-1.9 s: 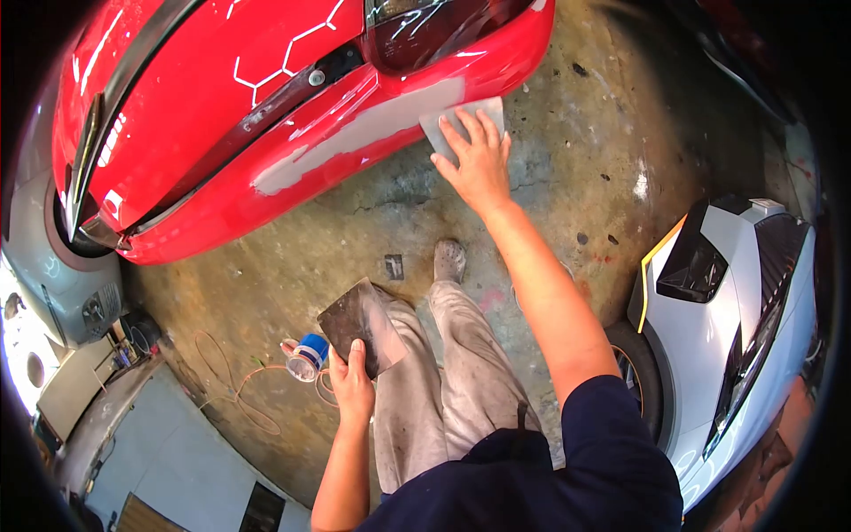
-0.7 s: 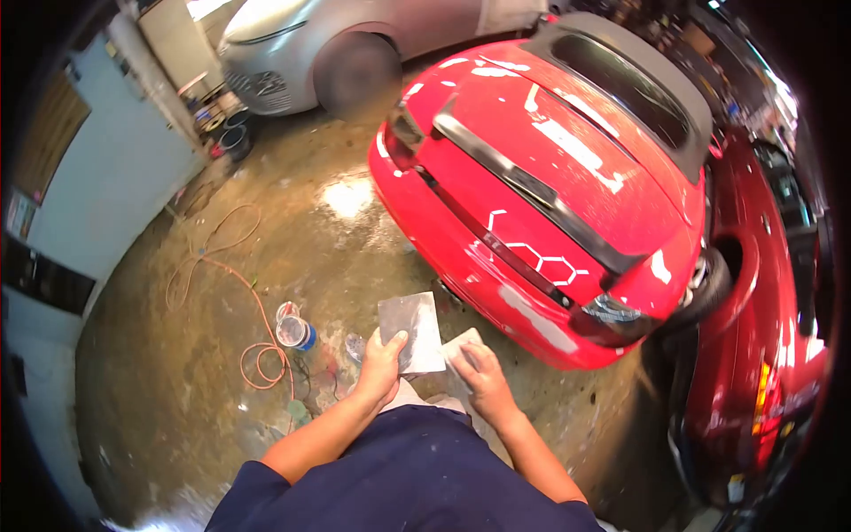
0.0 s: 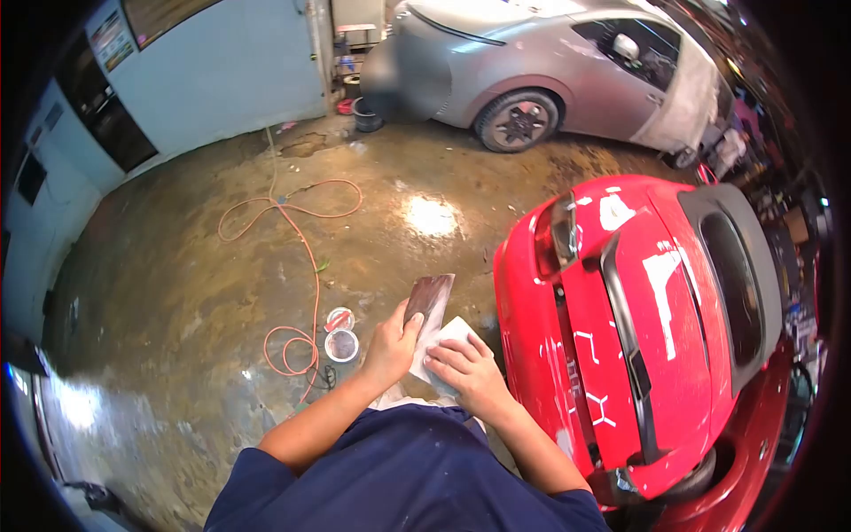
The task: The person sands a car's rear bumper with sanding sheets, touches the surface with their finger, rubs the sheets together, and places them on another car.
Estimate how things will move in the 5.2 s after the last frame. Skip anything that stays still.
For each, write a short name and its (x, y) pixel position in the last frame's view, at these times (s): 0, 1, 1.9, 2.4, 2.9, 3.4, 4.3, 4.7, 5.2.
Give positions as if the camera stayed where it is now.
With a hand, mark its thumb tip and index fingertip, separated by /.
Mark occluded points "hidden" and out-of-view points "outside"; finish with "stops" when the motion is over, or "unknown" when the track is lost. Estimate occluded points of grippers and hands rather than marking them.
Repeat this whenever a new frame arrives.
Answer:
dark gray worn sanding sheet: (428, 306) (434, 153) (363, 96) (303, 105) (240, 111) (249, 161) (262, 189) (263, 185) (268, 200)
light gray worn sanding sheet: (448, 354) (475, 165) (389, 103) (314, 81) (292, 96) (284, 132) (248, 131) (286, 134) (275, 172)
left hand: (418, 315)/(416, 299) (430, 152)/(424, 150) (360, 92)/(362, 95) (293, 99)/(291, 108) (240, 109)/(233, 121) (234, 166)/(237, 158) (264, 187)/(258, 200) (265, 189)/(258, 201) (269, 203)/(260, 220)
right hand: (448, 383)/(430, 362) (476, 186)/(468, 166) (386, 96)/(391, 91) (311, 82)/(303, 67) (286, 95)/(273, 90) (277, 125)/(264, 142) (253, 121)/(238, 128) (301, 137)/(289, 128) (284, 161)/(271, 168)

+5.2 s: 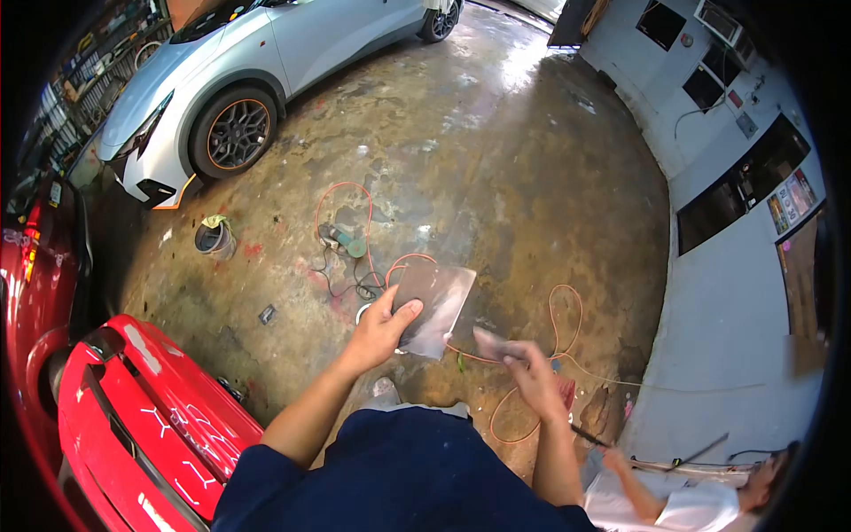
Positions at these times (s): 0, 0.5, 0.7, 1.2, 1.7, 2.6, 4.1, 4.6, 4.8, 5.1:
dark gray worn sanding sheet: (431, 307) (392, 287) (391, 287) (412, 294) (419, 284) (518, 364) (511, 309) (503, 306) (503, 310) (498, 315)
light gray worn sanding sheet: (497, 347) (444, 363) (470, 336) (482, 338) (478, 361) (545, 328) (533, 341) (517, 349) (521, 352) (513, 353)
left hand: (417, 303)/(420, 287) (377, 282)/(380, 268) (376, 281)/(381, 269) (402, 292)/(400, 277) (407, 285)/(400, 264) (525, 373)/(521, 351) (517, 344)/(519, 307) (500, 355)/(513, 303) (503, 362)/(516, 315) (496, 358)/(506, 319)
right hand: (505, 366)/(506, 345) (463, 362)/(463, 350) (468, 356)/(477, 335) (489, 350)/(482, 330) (501, 358)/(498, 349) (561, 345)/(561, 337) (532, 353)/(534, 330) (526, 359)/(523, 336) (529, 365)/(523, 345) (521, 365)/(521, 336)

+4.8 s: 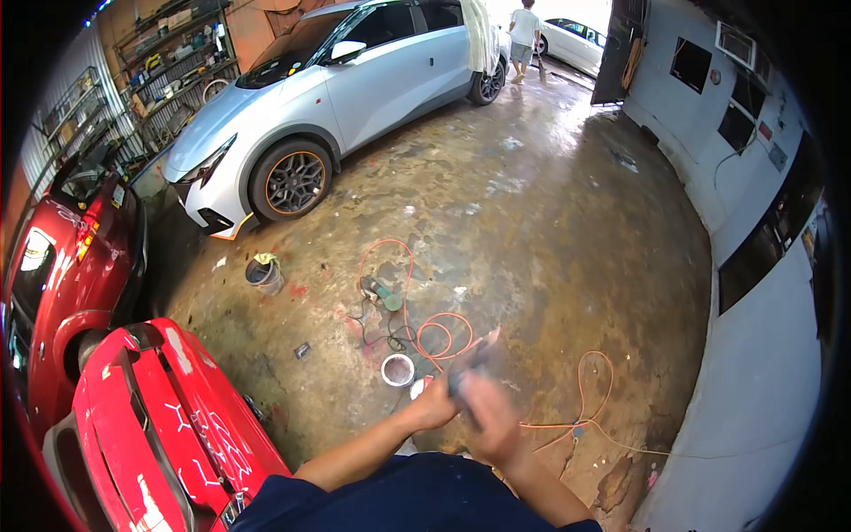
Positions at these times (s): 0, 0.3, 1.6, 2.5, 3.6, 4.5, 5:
dark gray worn sanding sheet: (472, 356) (467, 361) (451, 381) (462, 393) (474, 382) (463, 391) (449, 383)
light gray worn sanding sheet: (465, 390) (464, 392) (468, 394) (492, 373) (497, 390) (486, 391) (518, 402)
left hand: (466, 403)/(485, 363) (460, 400)/(476, 365) (458, 409)/(463, 382) (454, 419)/(469, 381) (473, 403)/(476, 361) (466, 413)/(480, 367) (429, 371)/(450, 374)
right hand: (474, 404)/(466, 383) (473, 406)/(471, 377) (465, 401)/(465, 384) (497, 370)/(497, 356) (494, 400)/(492, 377) (482, 388)/(489, 365) (515, 413)/(520, 389)

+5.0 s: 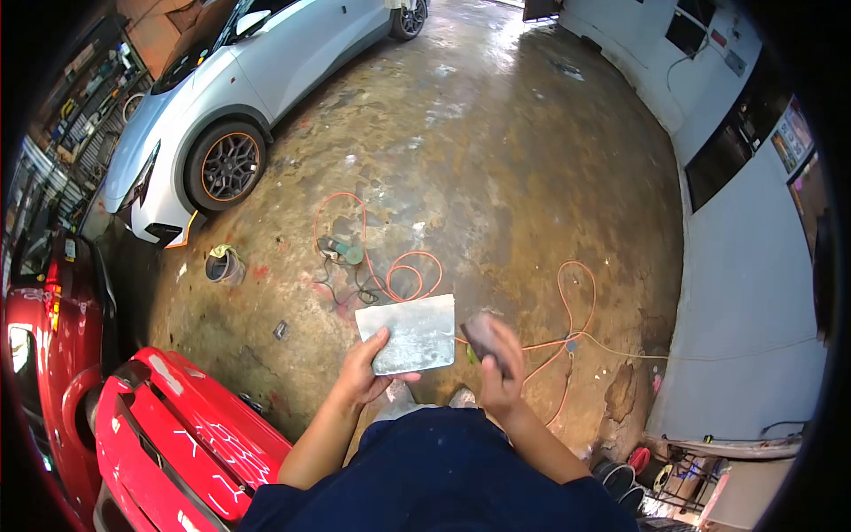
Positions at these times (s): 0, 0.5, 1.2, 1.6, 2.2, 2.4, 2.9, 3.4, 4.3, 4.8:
dark gray worn sanding sheet: (407, 335) (421, 344) (443, 357) (499, 352) (502, 327) (498, 337) (456, 356) (502, 397) (506, 331) (496, 330)
light gray worn sanding sheet: (485, 343) (500, 320) (513, 305) (520, 331) (568, 367) (536, 372) (561, 337) (513, 365) (511, 399) (507, 391)
left hand: (380, 328)/(406, 325) (410, 374)/(426, 339) (443, 374)/(457, 342) (497, 364)/(511, 338) (486, 338)/(505, 324) (486, 348)/(500, 336) (436, 376)/(451, 355) (493, 382)/(507, 380) (507, 370)/(505, 325) (491, 381)/(501, 334)
right hand: (485, 356)/(484, 328) (495, 341)/(491, 316) (525, 283)/(534, 270) (535, 312)/(537, 303) (572, 378)/(574, 362) (553, 389)/(544, 371) (552, 343)/(551, 338) (519, 387)/(517, 368) (517, 406)/(511, 391) (508, 398)/(503, 376)

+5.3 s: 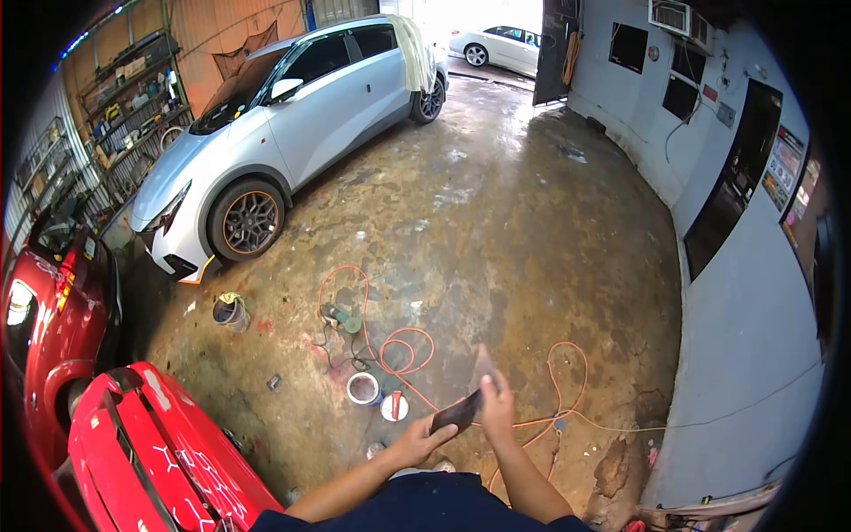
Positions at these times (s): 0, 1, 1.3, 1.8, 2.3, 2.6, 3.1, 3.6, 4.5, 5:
dark gray worn sanding sheet: (456, 414) (432, 411) (430, 410) (436, 401) (429, 401) (420, 417) (423, 404) (426, 414) (308, 484) outside
light gray worn sanding sheet: (484, 375) (452, 407) (453, 405) (438, 430) (435, 429) (446, 411) (425, 442) (456, 388) (329, 490) outside
left hand: (454, 423)/(457, 404) (443, 424)/(448, 401) (443, 428)/(446, 404) (442, 435)/(441, 392) (433, 432)/(433, 398) (420, 444)/(426, 405) (416, 444)/(427, 401) (418, 448)/(433, 394) (304, 504)/(295, 448) outside
right hand: (488, 381)/(485, 369) (440, 427)/(439, 403) (452, 423)/(447, 396) (438, 447)/(430, 421) (438, 443)/(432, 417) (449, 424)/(446, 399) (425, 454)/(417, 433) (456, 394)/(453, 378) (323, 494)/(309, 479) outside

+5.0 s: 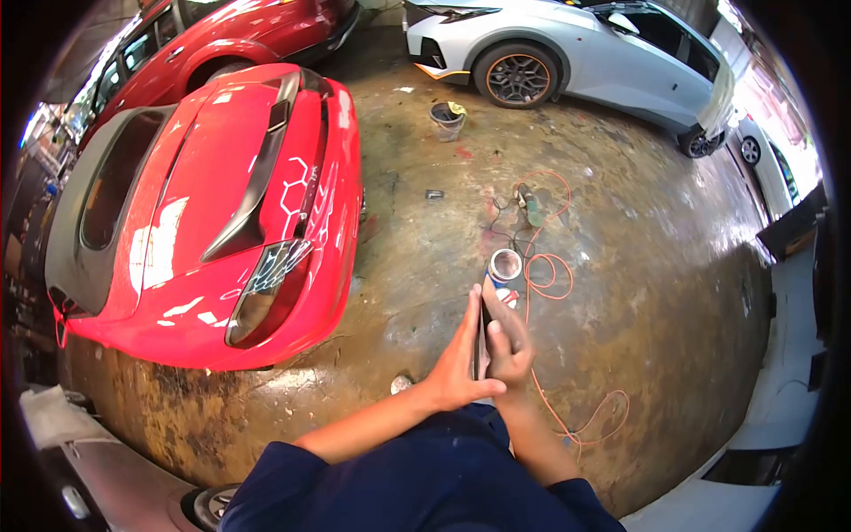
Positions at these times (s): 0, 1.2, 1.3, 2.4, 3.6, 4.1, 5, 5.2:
dark gray worn sanding sheet: (477, 339) (431, 347) (444, 342) (433, 346) (458, 360) (460, 366) (456, 363) (453, 360)
light gray worn sanding sheet: (491, 326) (449, 373) (460, 325) (480, 368) (517, 319) (503, 311) (486, 368) (487, 362)
left hand: (505, 391)/(469, 291) (446, 370)/(418, 273) (451, 386)/(439, 293) (423, 334)/(415, 306) (448, 386)/(462, 342) (456, 376)/(465, 357) (442, 330)/(448, 330) (456, 330)/(458, 337)
right hand: (486, 330)/(484, 304) (438, 366)/(438, 339) (462, 331)/(459, 313) (477, 379)/(475, 349) (517, 318)/(517, 307) (523, 289)/(526, 281) (497, 342)/(487, 339) (501, 341)/(491, 339)

